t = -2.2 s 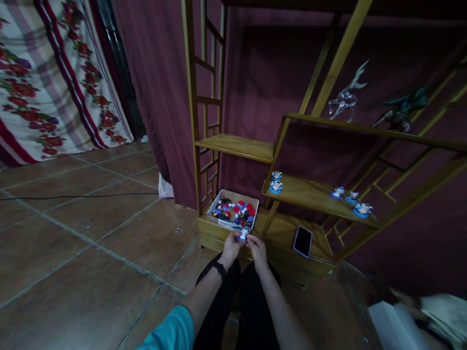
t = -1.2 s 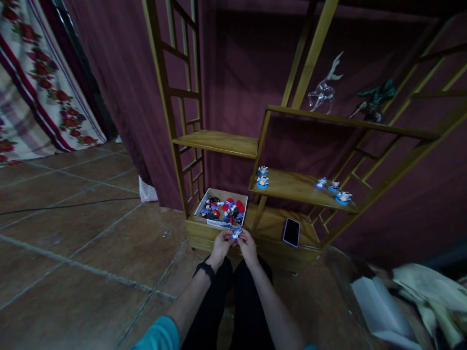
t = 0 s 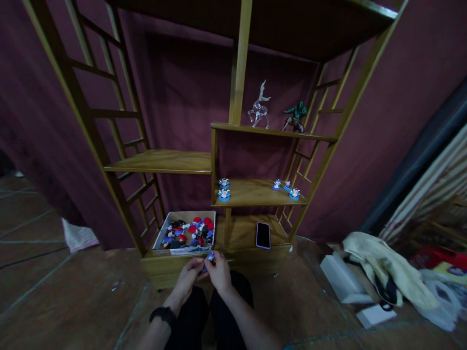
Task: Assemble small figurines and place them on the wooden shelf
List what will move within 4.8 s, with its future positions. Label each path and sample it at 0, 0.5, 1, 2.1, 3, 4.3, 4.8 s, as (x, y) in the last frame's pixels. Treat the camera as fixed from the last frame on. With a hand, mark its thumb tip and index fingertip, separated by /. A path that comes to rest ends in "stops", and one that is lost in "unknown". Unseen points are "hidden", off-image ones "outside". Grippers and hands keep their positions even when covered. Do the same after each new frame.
white figurine on purple base: (210, 258) (212, 258) (210, 260) (210, 260) (243, 230) (281, 193) (281, 193)
right hand: (208, 262)/(209, 254) (210, 262)/(210, 255) (210, 262)/(211, 253) (209, 265)/(212, 256) (246, 232)/(245, 224) (282, 192)/(278, 188) (282, 192)/(279, 189)

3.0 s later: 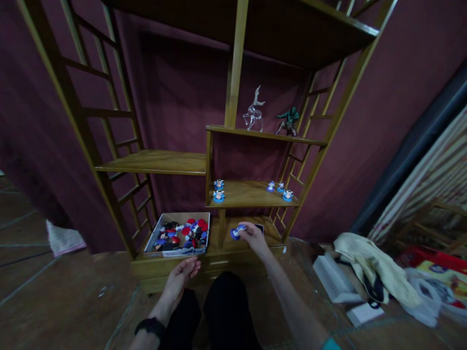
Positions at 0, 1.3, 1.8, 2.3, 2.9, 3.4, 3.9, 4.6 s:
white figurine on purple base: (237, 231) (275, 196) stops
left hand: (197, 265)/(197, 260) (198, 262)/(199, 258) (199, 262)/(200, 258) (200, 262)/(200, 258) (201, 262)/(201, 258) (199, 263)/(200, 260) (187, 266)/(187, 264) (161, 245)/(159, 241)
right hand: (240, 234)/(239, 226) (276, 194)/(273, 190) (276, 194)/(273, 191) (280, 190)/(275, 186) (278, 193)/(273, 190) (277, 192)/(273, 190) (226, 262)/(220, 259) (197, 246)/(191, 246)

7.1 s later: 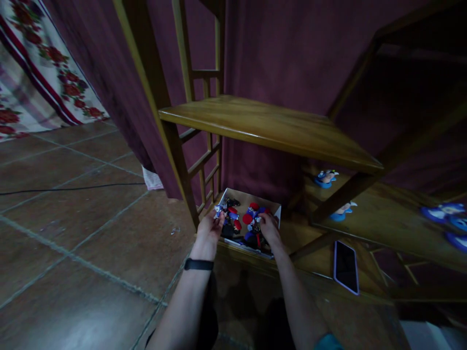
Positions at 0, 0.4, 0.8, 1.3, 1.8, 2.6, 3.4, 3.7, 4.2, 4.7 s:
small white and purple figurine: (218, 211) (214, 210) (213, 211) (219, 209) (221, 210) (228, 208) (257, 218) (256, 219) (261, 215) (260, 214)
round purple figurine base: hidden hidden hidden hidden hidden (256, 208) hidden hidden (250, 218) (251, 217)
left hand: (217, 212)/(216, 209) (213, 212)/(212, 208) (212, 213)/(212, 209) (217, 212)/(217, 207) (220, 211)/(220, 209) (228, 210)/(226, 208) (258, 222)/(254, 216) (261, 225)/(257, 215) (257, 224)/(255, 214) (259, 222)/(253, 212)
right hand: (263, 220)/(258, 216) (264, 218)/(260, 214) (266, 218)/(261, 211) (260, 219)/(255, 214) (251, 218)/(245, 214) (257, 208)/(258, 207) (260, 223)/(258, 218) (260, 219)/(257, 218) (262, 214)/(262, 215) (262, 214)/(262, 208)

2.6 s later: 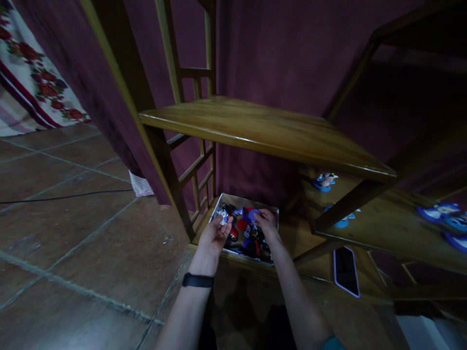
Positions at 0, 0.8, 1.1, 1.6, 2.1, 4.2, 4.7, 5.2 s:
small white and purple figurine: (224, 216) (256, 226) (255, 227) (259, 222) stops
round purple figurine base: (253, 214) hidden hidden (248, 225) (249, 224) (248, 224) (248, 222) (249, 220)
left hand: (224, 218)/(222, 216) (257, 230)/(253, 223) (260, 233)/(255, 222) (256, 231)/(253, 221) (258, 230)/(251, 220) (251, 224)/(250, 222) (253, 225)/(252, 220) (254, 225)/(253, 219)
right hand: (255, 214)/(255, 213) (259, 232)/(257, 225) (259, 226)/(256, 225) (261, 220)/(261, 222) (261, 220)/(260, 214) stops

